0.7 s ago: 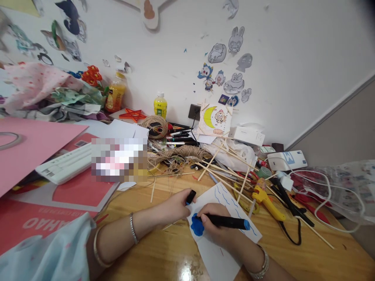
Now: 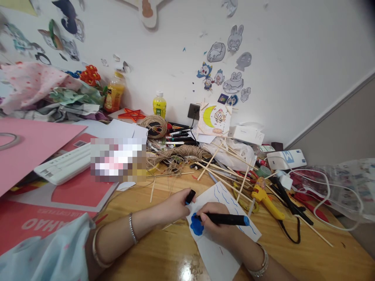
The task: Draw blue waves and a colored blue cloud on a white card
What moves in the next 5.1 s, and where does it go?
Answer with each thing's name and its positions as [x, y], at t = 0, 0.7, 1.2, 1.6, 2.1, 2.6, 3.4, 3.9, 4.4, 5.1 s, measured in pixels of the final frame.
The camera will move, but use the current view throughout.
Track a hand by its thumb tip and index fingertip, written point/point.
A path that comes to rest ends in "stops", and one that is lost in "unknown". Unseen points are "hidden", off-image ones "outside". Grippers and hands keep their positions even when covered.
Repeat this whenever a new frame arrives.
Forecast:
white card with blue drawing: [222, 235] [207, 235] [203, 211] [178, 209] [176, 201] stops
black marker with blue end: [224, 219] [229, 208] [240, 198] [237, 203] [231, 210] [223, 209] [210, 210] [234, 173] [240, 177] [235, 174]
black cap of blue marker: [190, 197] [185, 195] [179, 183] [175, 171] [192, 201] [197, 208] [191, 209] [219, 165] hidden hidden
left hand: [185, 214]/[194, 203] [184, 206]/[188, 203] [181, 194]/[179, 190] [174, 175]/[178, 175] [194, 203]/[192, 205] [199, 212]/[192, 212] [192, 209]/[183, 211] [189, 168]/[189, 170] [193, 160]/[193, 159] [201, 175]/[200, 175]
right hand: [200, 213]/[199, 223] [212, 194]/[206, 184] [224, 183]/[222, 178] unknown

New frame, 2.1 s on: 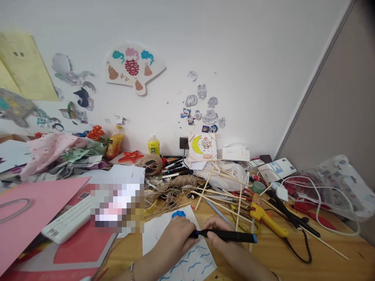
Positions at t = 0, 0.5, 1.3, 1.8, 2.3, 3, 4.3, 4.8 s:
white card with blue drawing: [176, 246] [176, 246] [176, 246] [176, 246] [176, 246] [176, 246] [179, 241] [191, 246]
black marker with blue end: [227, 236] [221, 237] [210, 241] [228, 196] [235, 199] [227, 197] stops
black cap of blue marker: [193, 234] [197, 241] [192, 244] [213, 190] hidden hidden hidden hidden
black marker with white end: hidden hidden hidden hidden hidden [218, 205] [255, 199] [250, 203]
black cap of white marker: hidden hidden hidden hidden hidden [202, 206] hidden [187, 215]
left hand: [195, 236]/[194, 239] [200, 246]/[195, 248] [194, 244]/[187, 250] [186, 200]/[187, 202] [190, 190]/[190, 188] [195, 205]/[195, 205] [210, 261]/[207, 266] [181, 229]/[188, 222]
right hand: [207, 233]/[203, 232] [209, 239]/[209, 240] [217, 220]/[215, 237] [233, 196]/[231, 199] [224, 208]/[215, 201] [224, 210]/[210, 204] [249, 194]/[239, 193] [241, 196]/[232, 198]

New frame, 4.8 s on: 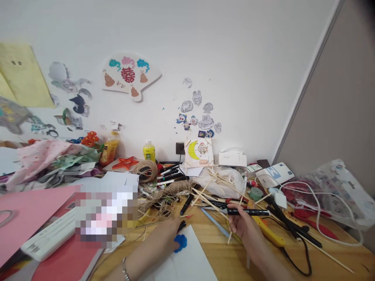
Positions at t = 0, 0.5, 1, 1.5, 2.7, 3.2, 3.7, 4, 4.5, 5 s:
white card with blue drawing: [185, 261] [188, 277] outside outside stops
black marker with white end: [246, 212] [236, 225] [210, 237] [211, 241] [210, 241] [211, 240] [214, 238] stops
black cap of white marker: [181, 226] [184, 225] [185, 231] [186, 233] stops
left hand: [174, 242]/[182, 234] [184, 236]/[185, 235] [185, 246]/[185, 239] [187, 246]/[186, 244] stops
right hand: [237, 205]/[228, 207] [222, 222]/[215, 222] [194, 241]/[197, 250] [193, 245]/[196, 254] [193, 245]/[198, 255] [192, 244]/[199, 255] [197, 240]/[201, 251] stops

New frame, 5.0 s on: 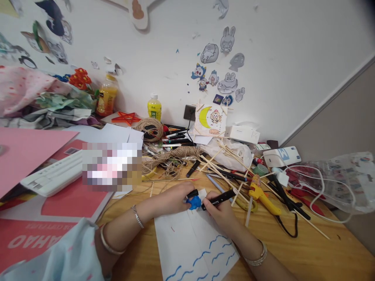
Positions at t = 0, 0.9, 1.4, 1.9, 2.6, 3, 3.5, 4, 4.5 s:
white card with blue drawing: [194, 240] [193, 239] [194, 239] [194, 239] [195, 218] [191, 207] [204, 218] stops
black marker with white end: [220, 199] [223, 196] [223, 196] [225, 194] [247, 193] [249, 190] [241, 197] [222, 203] [212, 198]
black cap of white marker: [192, 194] [193, 192] [193, 192] [192, 190] [192, 185] [208, 232] [201, 205] [202, 208] [192, 200]
left hand: [193, 204]/[192, 202] [192, 200]/[193, 199] [192, 201]/[192, 200] [193, 199]/[192, 198] [197, 199]/[197, 192] [203, 226]/[207, 229] [204, 210]/[204, 212] [202, 213]/[207, 209] [200, 203]/[201, 200]
right hand: [203, 199]/[205, 208] [206, 196]/[210, 205] [207, 196]/[210, 205] [208, 194]/[212, 204] [236, 179]/[235, 170] [240, 178]/[237, 170] [235, 189]/[226, 201] [214, 200]/[207, 205] [228, 181]/[223, 189]

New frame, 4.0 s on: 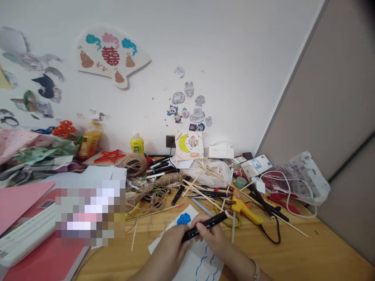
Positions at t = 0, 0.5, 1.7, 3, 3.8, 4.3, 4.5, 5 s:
white card with blue drawing: [190, 248] [190, 248] [196, 237] [234, 229] stops
black marker with white end: [206, 225] [196, 222] [243, 184] [251, 185] hidden hidden hidden hidden
black cap of white marker: [187, 236] [178, 229] [232, 175] hidden hidden hidden hidden hidden
black marker with pink end: hidden hidden hidden hidden hidden [156, 144] [150, 138] [144, 126]
black cap of pink marker: hidden hidden hidden hidden hidden [162, 137] [153, 127] [132, 113]
left hand: [189, 242]/[194, 236] [185, 231]/[187, 227] [172, 220]/[175, 210] unknown
right hand: [196, 223]/[192, 231] [206, 201]/[205, 210] [245, 185]/[243, 185] [255, 187]/[250, 187] [251, 187]/[245, 186] [241, 188]/[236, 190] [239, 189]/[235, 190] [239, 191]/[234, 191]

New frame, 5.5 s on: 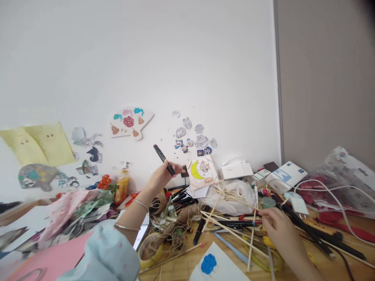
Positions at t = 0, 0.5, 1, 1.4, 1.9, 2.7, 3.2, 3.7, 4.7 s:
white card with blue drawing: [217, 267] [217, 267] [217, 267] [217, 267] [217, 267] [217, 267] outside outside outside
black marker with pink end: [165, 161] [238, 250] [243, 243] [246, 238] [247, 242] [246, 242] [248, 238] [245, 280] [232, 278]
black cap of pink marker: [157, 149] [178, 177] [204, 210] [229, 243] [232, 250] [209, 260] hidden hidden [208, 278]
left hand: [171, 158]/[175, 170] [239, 259]/[234, 272] [238, 252]/[237, 270] [233, 250]/[237, 254] [236, 257]/[242, 261] [220, 256]/[220, 258] outside/[207, 273] outside outside/[213, 257]
right hand: [263, 216]/[259, 216] [233, 237]/[228, 242] [236, 236]/[235, 248] [241, 230]/[240, 239] [239, 232]/[242, 244] [247, 229]/[240, 232] [239, 235]/[234, 230] outside [215, 273]/[214, 268]

